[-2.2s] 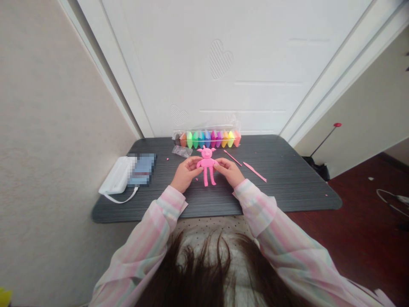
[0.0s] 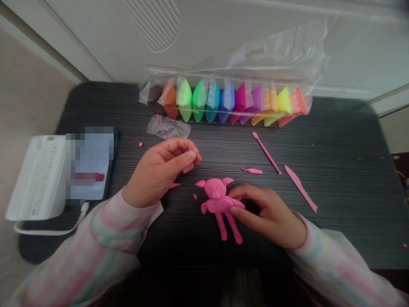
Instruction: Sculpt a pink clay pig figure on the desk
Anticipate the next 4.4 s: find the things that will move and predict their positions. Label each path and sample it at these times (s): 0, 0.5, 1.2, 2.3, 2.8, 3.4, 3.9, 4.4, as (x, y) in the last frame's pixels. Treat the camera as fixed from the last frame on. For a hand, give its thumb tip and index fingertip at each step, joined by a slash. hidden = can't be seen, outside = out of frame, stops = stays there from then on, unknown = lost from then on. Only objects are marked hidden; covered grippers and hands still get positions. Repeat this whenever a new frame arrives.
pink clay pig figure: (220, 206) (227, 188) stops
pink clay lump: hidden (180, 166) (180, 167) (234, 235) (229, 217) (225, 225) (226, 233) (225, 250)
left hand: (198, 155)/(198, 157) (182, 161)/(184, 160) (184, 174)/(184, 166) (234, 241)/(228, 242) (242, 235)/(240, 213) (240, 237)/(231, 239) (239, 255)/(231, 244) (237, 273)/(227, 261)
right hand: (230, 211)/(226, 206) (237, 189)/(236, 181) (261, 174)/(257, 168) (238, 253)/(239, 232) (238, 225)/(236, 221) (233, 250)/(232, 228) (230, 254)/(231, 238) (232, 273)/(232, 256)

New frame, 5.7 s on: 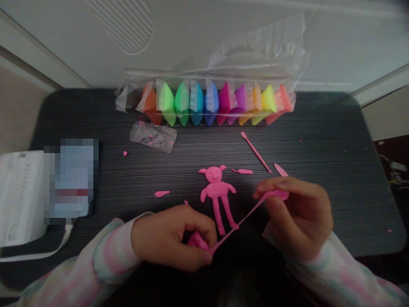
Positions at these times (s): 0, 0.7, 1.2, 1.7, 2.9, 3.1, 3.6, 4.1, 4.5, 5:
pink clay lump: (199, 243) (206, 232) (194, 220) (177, 169) (176, 164) (178, 163) (178, 162) (175, 164) stops
small pink clay piece: (275, 194) (281, 184) (284, 177) (272, 174) (257, 179) (257, 181) (257, 177) (234, 194) (231, 258) outside
left hand: (214, 261)/(206, 260) (222, 246)/(216, 247) (205, 232)/(207, 229) (174, 169)/(189, 164) (183, 171)/(184, 159) (180, 170)/(183, 159) (181, 169)/(183, 158) (216, 213)/(224, 181) (233, 261)/(232, 253) outside
right hand: (265, 202)/(273, 191) (228, 240)/(219, 240) (280, 175)/(280, 174) (282, 163)/(265, 161) (254, 182)/(260, 174) (255, 181)/(260, 176) (256, 180)/(261, 174) (237, 200)/(247, 197) (236, 278)/(239, 265) outside

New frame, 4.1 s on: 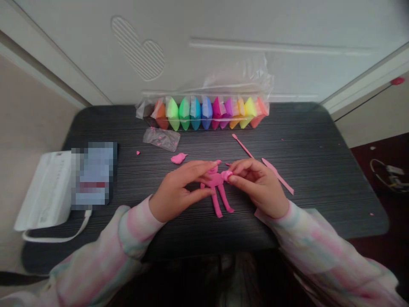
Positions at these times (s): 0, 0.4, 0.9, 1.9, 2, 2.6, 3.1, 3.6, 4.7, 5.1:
pink clay pig figure: (216, 182) (216, 182) (216, 182) (212, 175) (209, 173) stops
small pink clay piece: (226, 175) (223, 215) (229, 286) hidden hidden hidden hidden hidden hidden hidden
left hand: (213, 193)/(218, 166) (225, 220)/(225, 215) (212, 286)/(221, 257) (209, 180)/(203, 176) (207, 176)/(201, 173) (187, 166)/(190, 165) (179, 164)/(185, 165) (181, 165)/(187, 166) stops
right hand: (228, 180)/(235, 176) (227, 228)/(228, 214) (229, 292)/(235, 278) (241, 214)/(240, 193) (245, 211)/(245, 190) (236, 226)/(237, 197) (234, 222)/(236, 193) (237, 227)/(231, 197) (236, 162)/(238, 144) (232, 161)/(234, 143)

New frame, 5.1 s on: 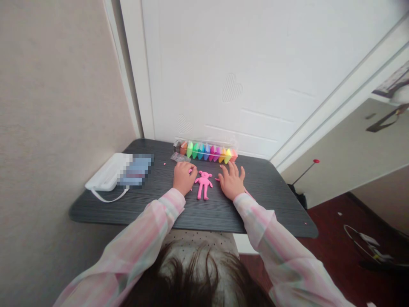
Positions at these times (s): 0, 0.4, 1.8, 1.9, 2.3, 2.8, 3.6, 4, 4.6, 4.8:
small pink clay piece: hidden hidden (218, 198) (218, 199) (241, 192) (229, 196) (212, 207) (210, 210) (214, 207) (210, 208)
short pink clay strip: hidden hidden hidden hidden (171, 171) (179, 178) stops
left hand: (195, 168)/(196, 172) (195, 168)/(196, 172) (222, 200)/(220, 207) (219, 199)/(216, 206) (176, 173)/(176, 174) (180, 178)/(181, 179) (212, 206)/(210, 210) (209, 210)/(206, 214) stops
right hand: (220, 175)/(222, 167) (220, 174)/(222, 166) (221, 203)/(218, 200) (222, 203)/(218, 203) (243, 195)/(241, 194) (229, 199)/(225, 196) (211, 210)/(208, 205) (209, 212)/(209, 213) (218, 206)/(212, 202) (209, 212)/(205, 206)

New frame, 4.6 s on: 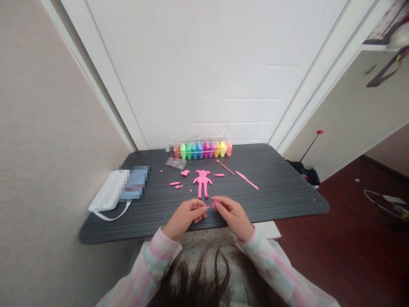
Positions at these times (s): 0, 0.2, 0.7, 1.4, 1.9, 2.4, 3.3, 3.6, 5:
small pink clay piece: (213, 205) (210, 207) (239, 190) (234, 191) (235, 197) (233, 192) (232, 194) (232, 198) hidden
left hand: (209, 208)/(207, 212) (209, 208)/(207, 212) (210, 208)/(207, 213) (183, 201)/(181, 201) stops
right hand: (217, 203)/(212, 200) (210, 211)/(205, 206) (238, 189)/(234, 191) (234, 192)/(231, 192) (233, 193)/(235, 200) (233, 193)/(230, 189) (233, 192)/(231, 191) (230, 196)/(232, 200) (227, 207)/(225, 200)

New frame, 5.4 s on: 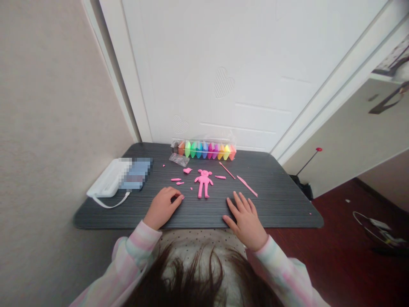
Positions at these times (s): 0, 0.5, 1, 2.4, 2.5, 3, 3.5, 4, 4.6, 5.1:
small pink clay piece: hidden (232, 199) hidden (226, 207) (226, 206) (228, 199) (230, 198) (232, 198) (233, 197) hidden
right hand: (226, 215)/(228, 199) (230, 213)/(229, 198) (228, 216)/(225, 200) (231, 209)/(227, 205) (228, 210)/(228, 209) (230, 199)/(231, 204) (227, 210)/(226, 197) stops

